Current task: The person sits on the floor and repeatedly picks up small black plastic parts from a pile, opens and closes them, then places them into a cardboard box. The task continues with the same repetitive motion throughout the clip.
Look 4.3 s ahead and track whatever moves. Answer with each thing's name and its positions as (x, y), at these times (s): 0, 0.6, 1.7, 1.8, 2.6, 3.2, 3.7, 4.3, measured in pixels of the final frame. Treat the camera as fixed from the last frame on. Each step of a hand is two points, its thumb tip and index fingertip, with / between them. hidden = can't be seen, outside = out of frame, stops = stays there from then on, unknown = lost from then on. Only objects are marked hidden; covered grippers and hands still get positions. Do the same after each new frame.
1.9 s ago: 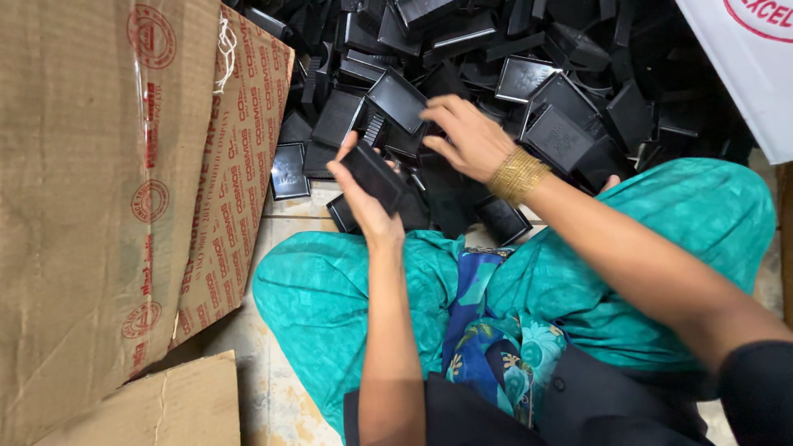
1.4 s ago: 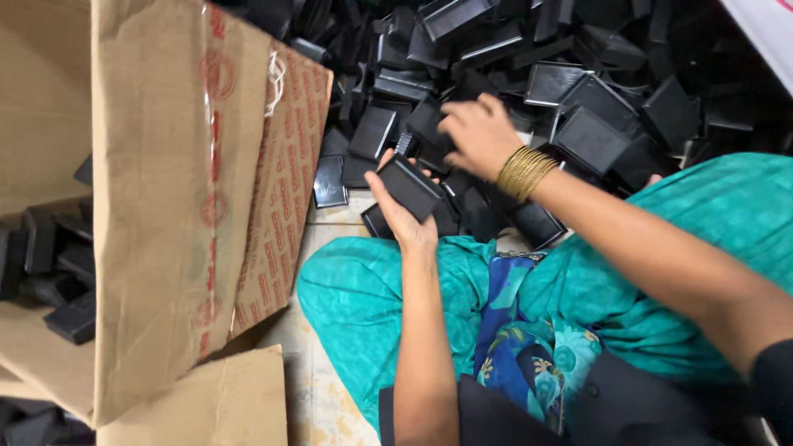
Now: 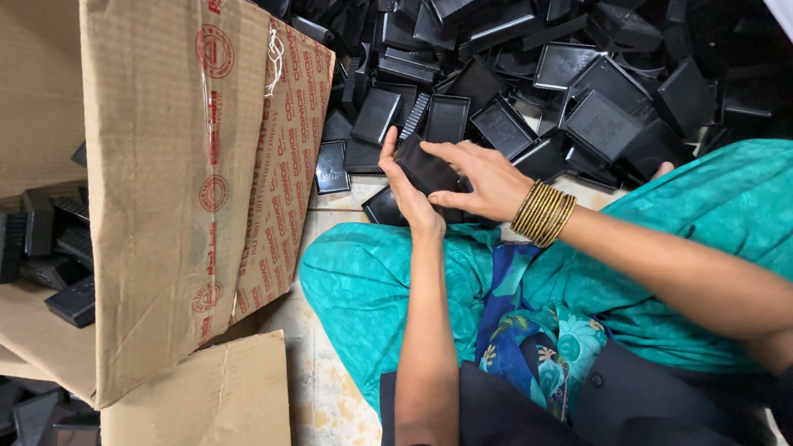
black plastic case half: (419, 176) (400, 194) hidden hidden hidden hidden hidden hidden
black plastic case lid: (430, 166) (404, 188) hidden hidden hidden hidden hidden hidden
black plastic case half: hidden hidden (417, 169) (423, 166) (435, 166) (444, 165) (429, 169) (426, 170)
black plastic case lid: hidden hidden hidden hidden (489, 85) (456, 150) (444, 152) (431, 162)
left hand: (379, 164)/(392, 130) (364, 169)/(360, 174) (366, 156)/(404, 131) (376, 153)/(411, 132) (391, 150)/(422, 126) (409, 148)/(430, 115) (390, 154)/(415, 118) (368, 168)/(390, 129)
right hand: (439, 202)/(430, 144) (443, 198)/(435, 187) (495, 110)/(477, 67) (489, 116)/(476, 80) (510, 74)/(508, 59) (454, 171)/(460, 108) (450, 168)/(443, 106) (441, 184)/(437, 124)

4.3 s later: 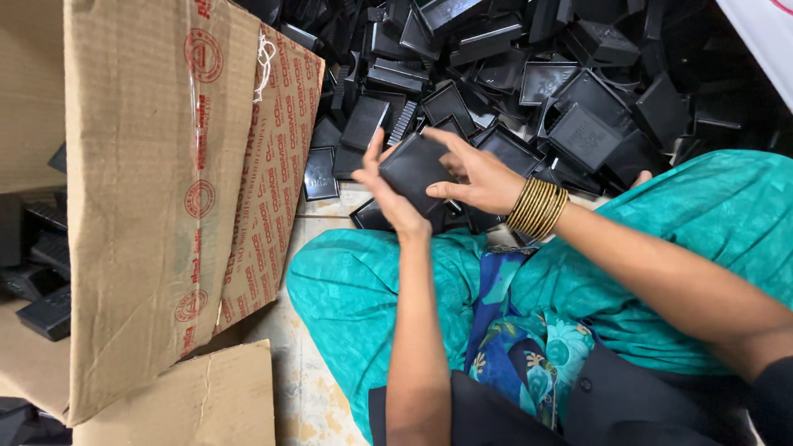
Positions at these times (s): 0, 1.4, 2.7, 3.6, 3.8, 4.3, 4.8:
black plastic case lid: hidden (484, 135) (410, 156) (421, 149) (418, 145) (400, 139) hidden
black plastic case half: hidden hidden (408, 171) (411, 157) (411, 155) (402, 148) hidden
left hand: (357, 175)/(379, 137) (409, 137)/(393, 102) (416, 156)/(424, 142) (388, 153)/(392, 120) (384, 156)/(389, 123) (408, 141)/(379, 152) (292, 148)/(285, 159)
right hand: (430, 192)/(425, 132) (482, 108)/(474, 94) (428, 167)/(430, 150) (422, 181)/(424, 124) (426, 173)/(423, 115) (443, 177)/(425, 149) (441, 198)/(434, 190)

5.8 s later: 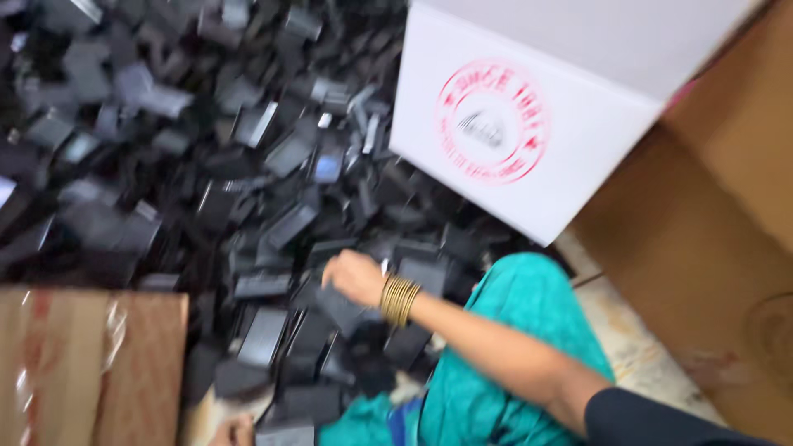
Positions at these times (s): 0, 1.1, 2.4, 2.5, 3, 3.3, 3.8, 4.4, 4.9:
black plastic case half: (285, 435) (291, 353) (306, 414) (278, 429) hidden hidden hidden hidden hidden
black plastic case lid: (343, 307) (310, 314) (307, 406) (280, 419) hidden hidden hidden hidden hidden
black plastic case half: hidden (262, 334) (262, 334) (262, 334) (262, 334) (262, 334) (262, 334) (263, 332) (276, 361)
black plastic case lid: hidden hidden hidden hidden (328, 257) (326, 259) (329, 259) (329, 279) (287, 335)
left hand: (246, 395)/(250, 390) (273, 367)/(287, 336) (249, 405)/(266, 418) (203, 438)/outside outside (284, 344)/(274, 335) (274, 360)/(246, 346) (271, 340)/(224, 334) (251, 363)/(251, 327)
right hand: (323, 280)/(318, 281) (328, 342)/(327, 307) (319, 432)/(300, 400) (321, 418)/(298, 386) (340, 269)/(338, 247) (339, 283)/(346, 256) (341, 284)/(342, 249) (345, 302)/(336, 268) (305, 362)/(285, 312)

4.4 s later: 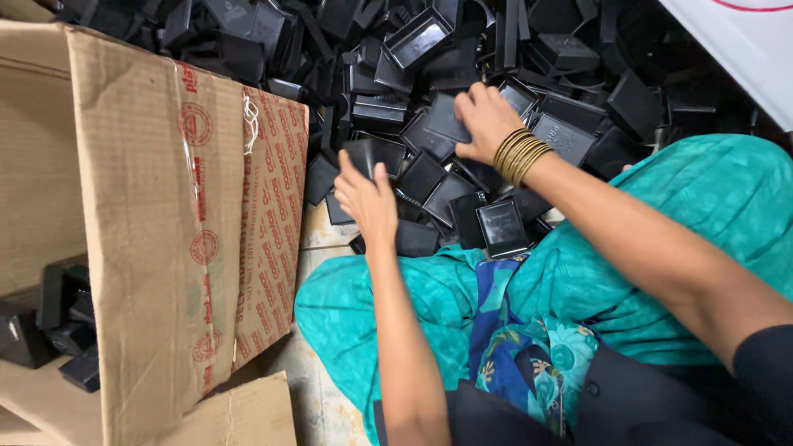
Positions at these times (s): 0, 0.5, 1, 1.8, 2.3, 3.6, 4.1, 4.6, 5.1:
black plastic case half: (374, 157) (383, 187) (385, 191) (376, 192) (376, 190) (375, 191) (377, 191) (385, 193) (386, 208)
black plastic case lid: (446, 118) (396, 167) (394, 180) (390, 176) (389, 177) (388, 177) (389, 181) (389, 186) (389, 200)
left hand: (380, 166)/(340, 150) (362, 183)/(364, 149) (358, 189)/(361, 154) (352, 196)/(353, 156) (355, 190)/(358, 154) (353, 194)/(355, 155) (354, 194)/(356, 155) (353, 194)/(358, 156) (330, 212)/(367, 188)
right hand: (457, 147)/(456, 105) (410, 196)/(398, 142) (407, 210)/(393, 157) (407, 206)/(393, 144) (406, 209)/(390, 147) (402, 209)/(389, 145) (402, 212)/(387, 149) (404, 222)/(388, 157) (407, 217)/(399, 180)

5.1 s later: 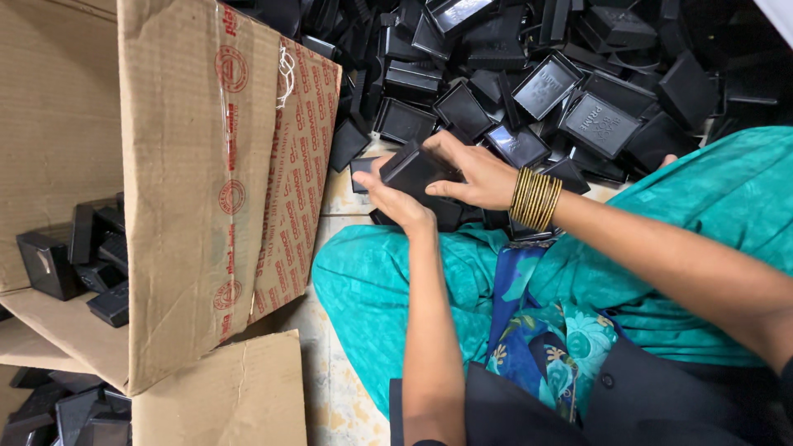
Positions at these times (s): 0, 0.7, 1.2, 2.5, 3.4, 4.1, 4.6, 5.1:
black plastic case half: (413, 177) (414, 172) (41, 260) hidden hidden hidden hidden hidden
black plastic case lid: (416, 170) (415, 165) (42, 251) hidden hidden hidden hidden hidden
black plastic case half: hidden hidden hidden (417, 155) (418, 166) (433, 170) (431, 167) (435, 190)
black plastic case lid: hidden hidden hidden hidden hidden (449, 156) (439, 158) (438, 184)
left hand: (353, 179)/(391, 159) (402, 162)/(397, 168) (97, 177)/(130, 124) (383, 150)/(397, 125) (379, 158)/(404, 131) (397, 153)/(420, 125) (396, 156)/(415, 124) (398, 153)/(403, 178)
right hand: (431, 190)/(427, 152) (436, 180)/(426, 159) (497, 74)/(501, 34) (506, 115)/(514, 106) (510, 131)/(518, 116) (452, 182)/(459, 132) (448, 187)/(437, 129) (445, 199)/(445, 166)

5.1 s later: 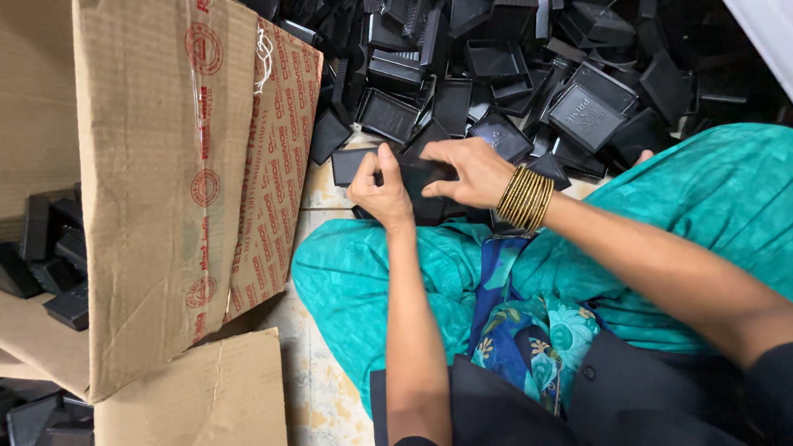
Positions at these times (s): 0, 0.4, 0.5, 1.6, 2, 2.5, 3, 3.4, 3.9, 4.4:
black plastic case half: (419, 183) (366, 181) (210, 168) hidden hidden hidden hidden hidden hidden hidden
black plastic case lid: (421, 177) (368, 174) (211, 160) hidden hidden hidden hidden hidden hidden hidden
black plastic case half: hidden hidden hidden hidden (362, 163) (398, 155) (397, 160) (402, 164) (80, 187) hidden
black plastic case lid: hidden hidden hidden (502, 67) (480, 80) (408, 143) (405, 150) (406, 156) (80, 171) hidden
left hand: (381, 145)/(386, 171) (339, 169)/(329, 179) (190, 188)/(201, 183) (408, 174)/(393, 165) (325, 154)/(348, 134) (358, 143)/(373, 112) (358, 143)/(367, 114) (354, 143)/(374, 130) (59, 232)/(73, 172) (333, 159)/(313, 134)
right hand: (429, 193)/(428, 160) (417, 173)/(404, 140) (430, 139)/(423, 94) (473, 84)/(510, 70) (457, 106)/(480, 63) (416, 174)/(410, 112) (413, 182)/(407, 119) (410, 184)/(409, 144) (415, 207)/(407, 181) (398, 75)/(364, 45)

